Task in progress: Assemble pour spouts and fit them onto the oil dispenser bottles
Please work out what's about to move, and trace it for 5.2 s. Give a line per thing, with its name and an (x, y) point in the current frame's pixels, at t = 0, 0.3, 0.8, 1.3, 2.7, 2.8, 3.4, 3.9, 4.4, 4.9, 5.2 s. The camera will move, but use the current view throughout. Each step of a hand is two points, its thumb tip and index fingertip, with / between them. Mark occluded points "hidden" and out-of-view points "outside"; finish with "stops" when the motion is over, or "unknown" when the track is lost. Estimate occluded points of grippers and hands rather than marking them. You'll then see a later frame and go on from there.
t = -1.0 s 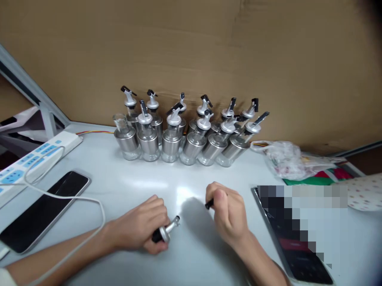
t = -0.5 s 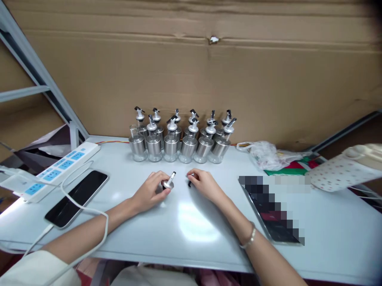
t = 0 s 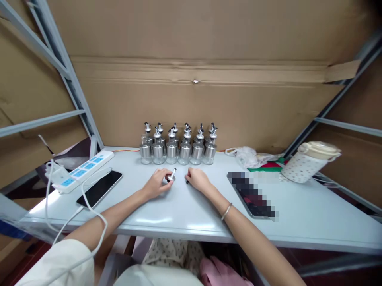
silver pour spout with black stopper: (171, 176) (167, 177) (163, 171) (159, 168) (158, 166) (157, 165) (163, 173) (163, 173) (174, 172) (180, 171) (175, 169)
small black spout lever cap: (187, 181) (186, 182) (168, 176) (166, 175) (184, 178) stops
left hand: (172, 181)/(172, 178) (169, 181)/(170, 179) (166, 173)/(166, 171) (164, 170)/(164, 167) (161, 170)/(161, 164) (160, 169)/(160, 164) (167, 177)/(167, 172) (166, 178)/(167, 172) (180, 175)/(178, 169) (183, 174)/(182, 169) (177, 169)/(176, 164)
right hand: (185, 177)/(187, 174) (185, 181)/(186, 176) (178, 179)/(178, 175) (167, 179)/(166, 174) (173, 186)/(169, 178) (172, 186)/(169, 178) (183, 188)/(181, 183) (184, 190)/(181, 183) unknown

